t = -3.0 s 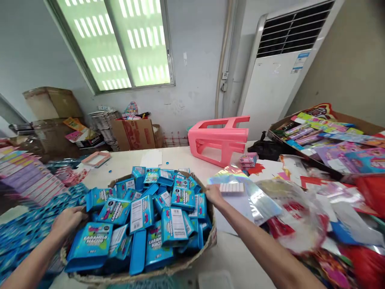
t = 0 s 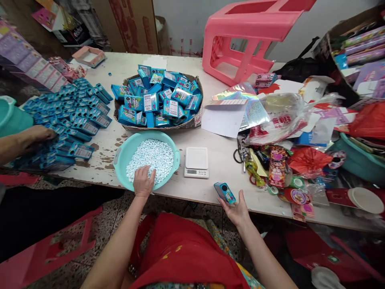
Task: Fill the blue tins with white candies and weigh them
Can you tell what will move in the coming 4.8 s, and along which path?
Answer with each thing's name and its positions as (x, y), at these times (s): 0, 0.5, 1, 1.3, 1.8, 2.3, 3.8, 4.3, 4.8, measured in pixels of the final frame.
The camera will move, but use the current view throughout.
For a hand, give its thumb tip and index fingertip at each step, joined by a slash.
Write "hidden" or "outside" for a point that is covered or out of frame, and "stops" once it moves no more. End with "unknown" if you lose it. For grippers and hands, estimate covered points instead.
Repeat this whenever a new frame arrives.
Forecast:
blue candy tin: (226, 193) (223, 185) (166, 161) (157, 161) (155, 161) (155, 160) (166, 164) (154, 165) (158, 163)
handful of white candies: hidden hidden (143, 151) (138, 146) (135, 146) (134, 148) (146, 154) (135, 151) (141, 150)
left hand: (156, 171)/(152, 164) (164, 164)/(166, 155) (144, 142)/(146, 145) (135, 134)/(137, 139) (135, 133)/(137, 138) (136, 134)/(137, 141) (152, 152)/(152, 156) (135, 138)/(136, 145) (139, 134)/(142, 147)
right hand: (237, 190)/(228, 193) (215, 186)/(226, 184) (157, 164)/(164, 156) (150, 162)/(152, 154) (148, 162)/(150, 154) (147, 162)/(149, 153) (158, 165)/(163, 157) (150, 165)/(149, 157) (152, 163)/(153, 155)

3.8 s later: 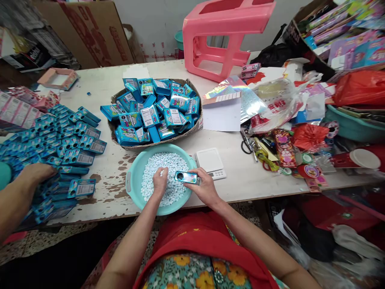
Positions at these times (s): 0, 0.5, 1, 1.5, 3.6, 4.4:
blue candy tin: (187, 177) (175, 182) (178, 179) (212, 160) (213, 155) (213, 155)
blue candy tin: hidden hidden hidden hidden (254, 129) (248, 171)
left hand: (168, 169)/(168, 174) (154, 162)/(156, 169) (159, 156)/(164, 169) (160, 152)/(157, 150) unknown
right hand: (185, 184)/(188, 173) (175, 186)/(173, 177) (177, 183)/(175, 174) (211, 161)/(217, 155) (253, 129)/(261, 125) (228, 166)/(241, 156)

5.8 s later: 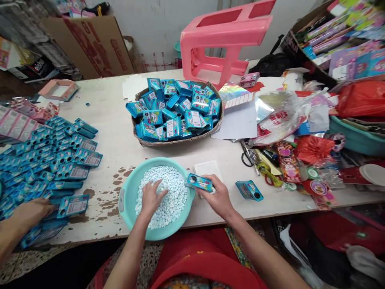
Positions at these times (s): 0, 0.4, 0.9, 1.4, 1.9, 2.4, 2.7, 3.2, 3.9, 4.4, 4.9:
blue candy tin: (200, 183) (212, 169) stops
blue candy tin: (249, 190) (249, 190) (249, 190) (239, 200) (173, 196) (171, 195) (170, 195) (170, 194) (177, 198) (175, 197) (166, 199)
handful of white candies: hidden hidden hidden (164, 193) (155, 193) (154, 192) (154, 192) (153, 192) (156, 193) (157, 193) (146, 197)
left hand: (162, 182)/(160, 181) (184, 185)/(179, 179) (174, 186)/(173, 189) (161, 182)/(163, 185) (151, 180)/(156, 182) (150, 176)/(154, 182) (150, 175)/(154, 180) (151, 178)/(156, 181) (169, 175)/(167, 175) (163, 190)/(160, 195) (141, 189)/(143, 188)
right hand: (198, 188)/(200, 178) (217, 175)/(227, 164) (263, 185)/(249, 180) (236, 206)/(238, 196) (169, 203)/(171, 193) (166, 203)/(169, 192) (166, 203)/(168, 192) (165, 201)/(167, 191) (174, 207)/(180, 194) (171, 203)/(175, 192) (164, 207)/(165, 197)

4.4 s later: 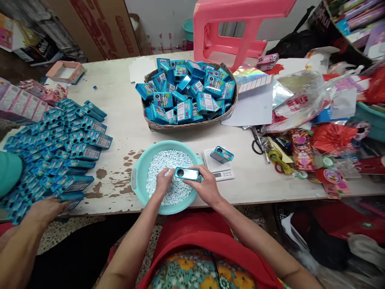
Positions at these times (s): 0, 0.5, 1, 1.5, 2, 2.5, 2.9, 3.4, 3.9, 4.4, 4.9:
blue candy tin: (188, 174) (179, 177) (179, 178) (179, 176) (185, 179) (189, 179) (202, 185) (264, 179) (262, 173) (259, 173) (259, 173)
left hand: (174, 170)/(171, 174) (156, 163)/(157, 164) (161, 161)/(162, 165) (162, 155)/(161, 159) (170, 166)/(169, 164) (169, 175)/(169, 174) (173, 173)/(172, 172) (194, 157)/(193, 157) (224, 143)/(220, 144) (205, 150)/(202, 152) (217, 151)/(219, 151)
right hand: (185, 180)/(189, 170) (177, 183)/(178, 175) (177, 183)/(179, 175) (177, 181)/(180, 173) (182, 188)/(188, 174) (187, 187)/(192, 176) (203, 193)/(209, 180) (266, 179)/(276, 178) (266, 171)/(274, 172) (261, 174)/(283, 171) (225, 156)/(232, 147)

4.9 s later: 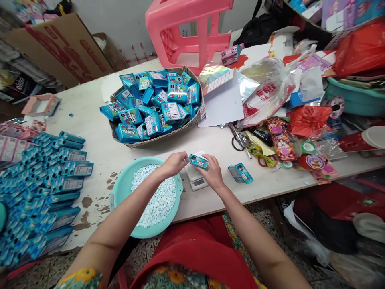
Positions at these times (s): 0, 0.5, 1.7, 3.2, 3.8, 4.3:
blue candy tin: (199, 161) (200, 161) (198, 162) (198, 162) (170, 177) (160, 177)
left hand: (186, 163)/(188, 163) (191, 157)/(196, 156) (179, 159)/(179, 158) (162, 197)/(163, 194) (140, 181)/(151, 176) (140, 187)/(138, 173)
right hand: (197, 166)/(203, 155) (205, 167)/(209, 158) (219, 186)/(221, 179) (204, 173)/(210, 158) (165, 188)/(163, 177) (151, 188)/(153, 175)

